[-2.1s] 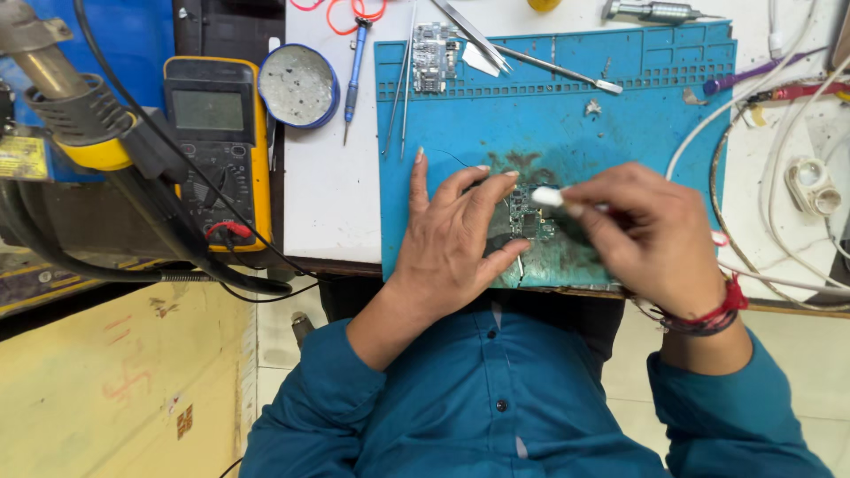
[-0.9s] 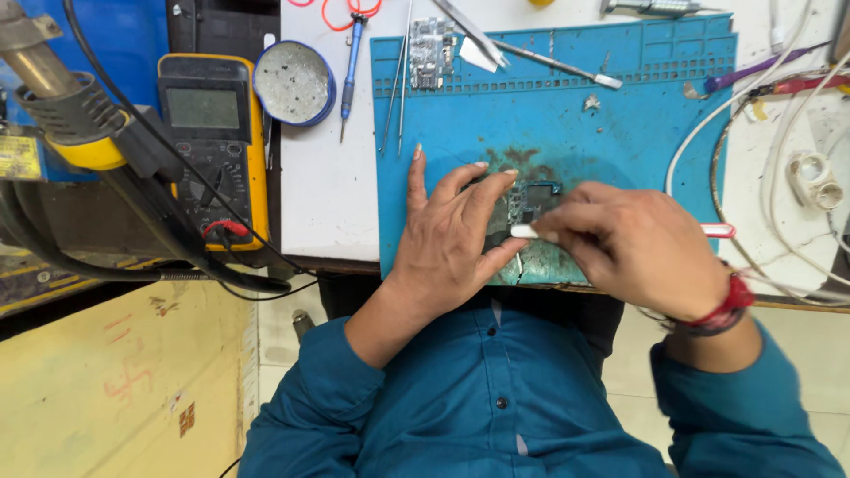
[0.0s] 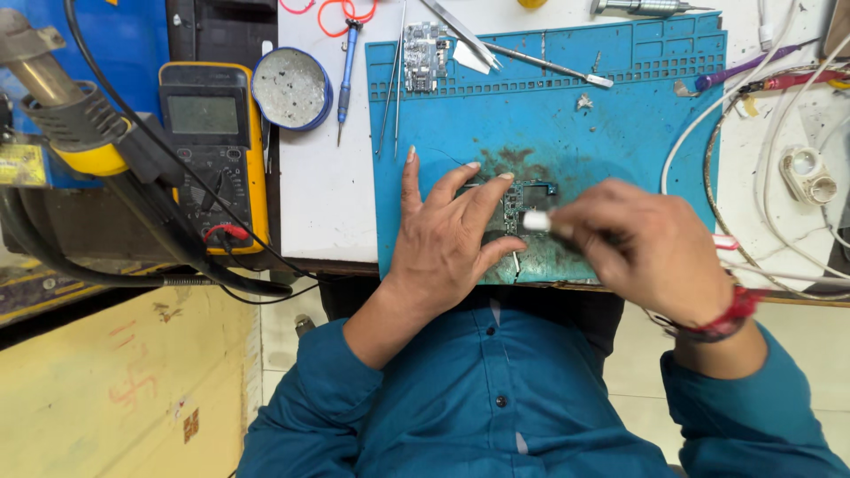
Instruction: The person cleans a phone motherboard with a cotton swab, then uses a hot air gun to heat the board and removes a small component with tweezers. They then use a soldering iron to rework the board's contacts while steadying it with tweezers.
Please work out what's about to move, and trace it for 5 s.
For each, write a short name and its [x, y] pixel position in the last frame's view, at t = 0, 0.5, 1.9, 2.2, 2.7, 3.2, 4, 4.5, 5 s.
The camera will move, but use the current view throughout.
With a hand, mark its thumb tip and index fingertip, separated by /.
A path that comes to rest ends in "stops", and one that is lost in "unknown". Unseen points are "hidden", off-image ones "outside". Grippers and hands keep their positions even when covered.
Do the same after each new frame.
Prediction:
red and white toothbrush: [630, 232] [631, 235] [630, 115] [648, 115] stops
green phone motherboard: [522, 207] [520, 211] [517, 207] [510, 210] [499, 182] stops
black and yellow hot air gun: [98, 155] [98, 155] [98, 155] [98, 155] [98, 155] [76, 100] [554, 189] [412, 206] [441, 79]
left hand: [523, 250]/[505, 175] [523, 247]/[503, 176] [523, 255]/[498, 166] [461, 266]/[393, 172] [220, 267]/[151, 254] [154, 248]/[134, 238] [450, 373]/[442, 367] [297, 269]/[290, 235] outside
right hand: [573, 231]/[560, 220] [571, 225]/[561, 214] [617, 147]/[610, 118] [517, 240]/[532, 187] [545, 233]/[571, 190] [550, 227]/[569, 202] [488, 223]/[474, 185] [500, 230]/[536, 161] [535, 129]/[527, 113]

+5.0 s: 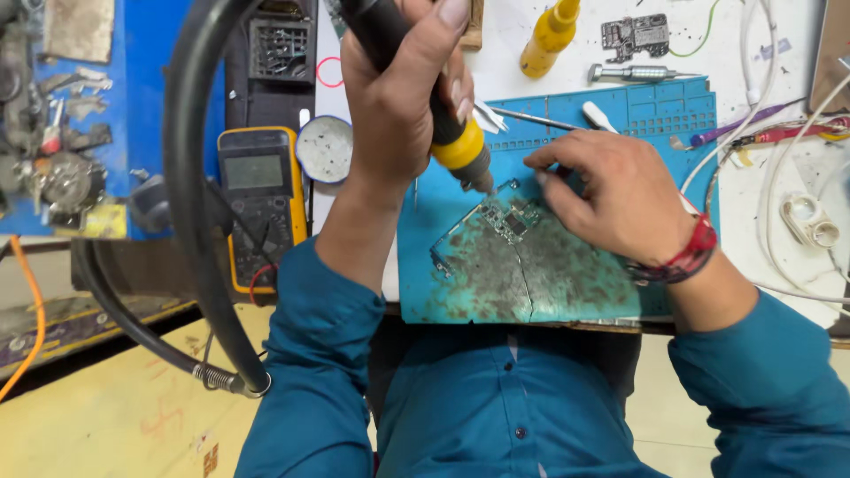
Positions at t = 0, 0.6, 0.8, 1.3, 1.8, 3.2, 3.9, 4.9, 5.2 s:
black and yellow hot air gun: [456, 142] [451, 151] [451, 152] [460, 162] [465, 164] [481, 177] [491, 187] [492, 179] [491, 176]
left hand: [453, 7]/[442, 69] [454, 35]/[446, 79] [453, 39]/[449, 75] [471, 45]/[461, 90] [476, 50]/[462, 98] [502, 71]/[477, 113] [519, 91]/[490, 130] [507, 78]/[487, 112] [503, 72]/[480, 120]

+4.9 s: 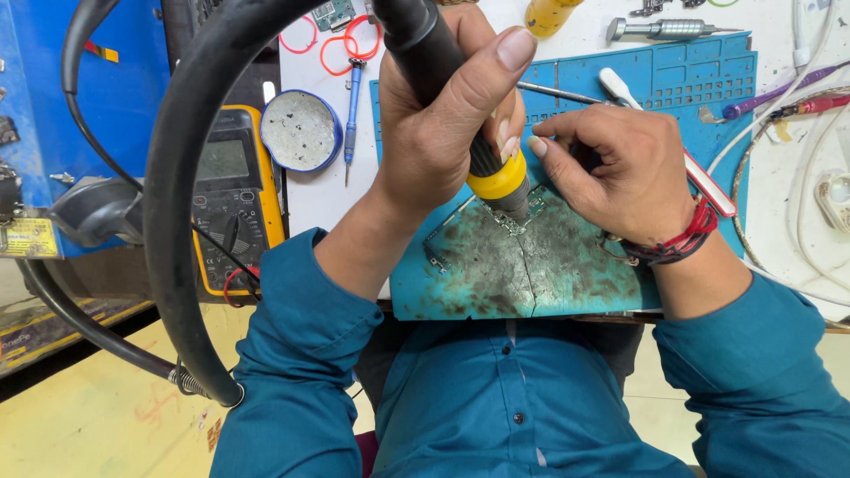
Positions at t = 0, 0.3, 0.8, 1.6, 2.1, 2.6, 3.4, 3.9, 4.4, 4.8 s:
black and yellow hot air gun: [495, 175] [494, 171] [493, 167] [497, 161] [494, 154] [498, 151] [500, 157] [500, 164] [481, 157] [474, 161]
left hand: [514, 50]/[489, 91] [510, 41]/[480, 101] [504, 31]/[472, 86] [490, 33]/[471, 91] [477, 8]/[461, 80] [457, 19]/[455, 81] [479, 28]/[468, 91] [489, 34]/[475, 90] [467, 20]/[461, 73] [475, 15]/[467, 75]
right hand: [539, 145]/[546, 133] [541, 144]/[545, 132] [548, 132]/[554, 126] [555, 121]/[563, 119] stops

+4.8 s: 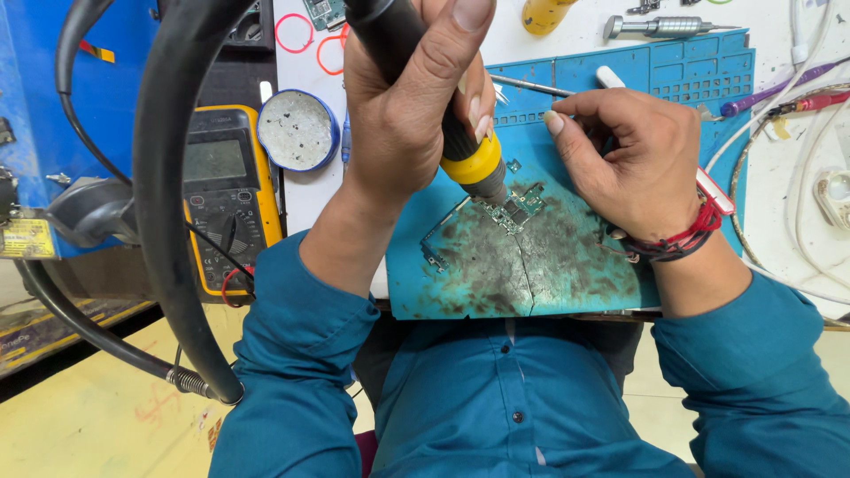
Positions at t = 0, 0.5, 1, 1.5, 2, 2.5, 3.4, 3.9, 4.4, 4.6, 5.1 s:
black and yellow hot air gun: [471, 158] [481, 162] [458, 146] [444, 137] [440, 127] [448, 122] [464, 123] [465, 142] [475, 157] [477, 157] [489, 168]
left hand: [471, 12]/[464, 72] [482, 25]/[469, 82] [444, 3]/[446, 65] outside/[425, 52] outside/[410, 56] outside/[405, 45] outside/[411, 58] outside/[438, 51] [448, 2]/[441, 85] [452, 5]/[447, 88] [479, 20]/[466, 96]

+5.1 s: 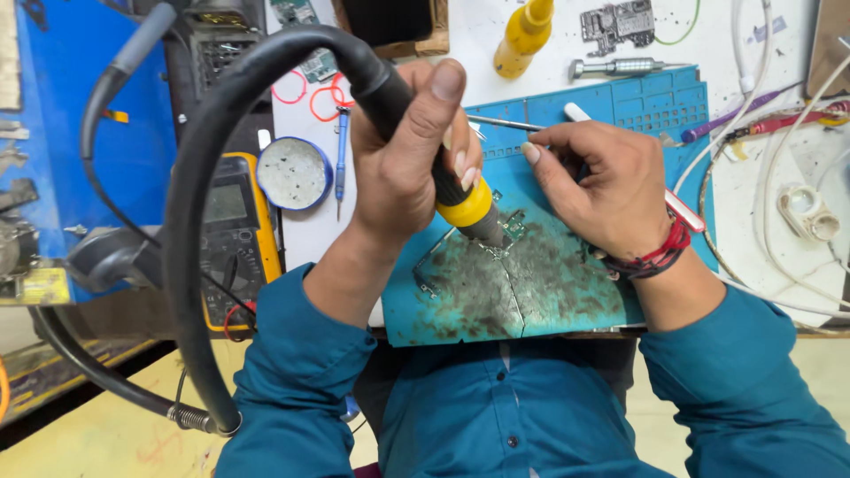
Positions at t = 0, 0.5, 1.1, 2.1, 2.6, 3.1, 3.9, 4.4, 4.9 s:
black and yellow hot air gun: [465, 202] [469, 197] outside [109, 252] stops
long steel tweezers: hidden hidden [389, 155] [389, 155] [443, 153] [629, 242] [593, 267] stops
left hand: [451, 71]/[445, 135] [434, 72]/[442, 133] outside/[13, 338] [441, 279]/[408, 248] [488, 333]/[471, 310] [476, 261]/[467, 233] [505, 279]/[490, 255] stops
right hand: [535, 152]/[541, 144] [536, 143]/[544, 135] [540, 137]/[543, 137] [407, 161]/[438, 146] [460, 187]/[473, 198] [582, 230]/[591, 210] [550, 245]/[556, 230] stops

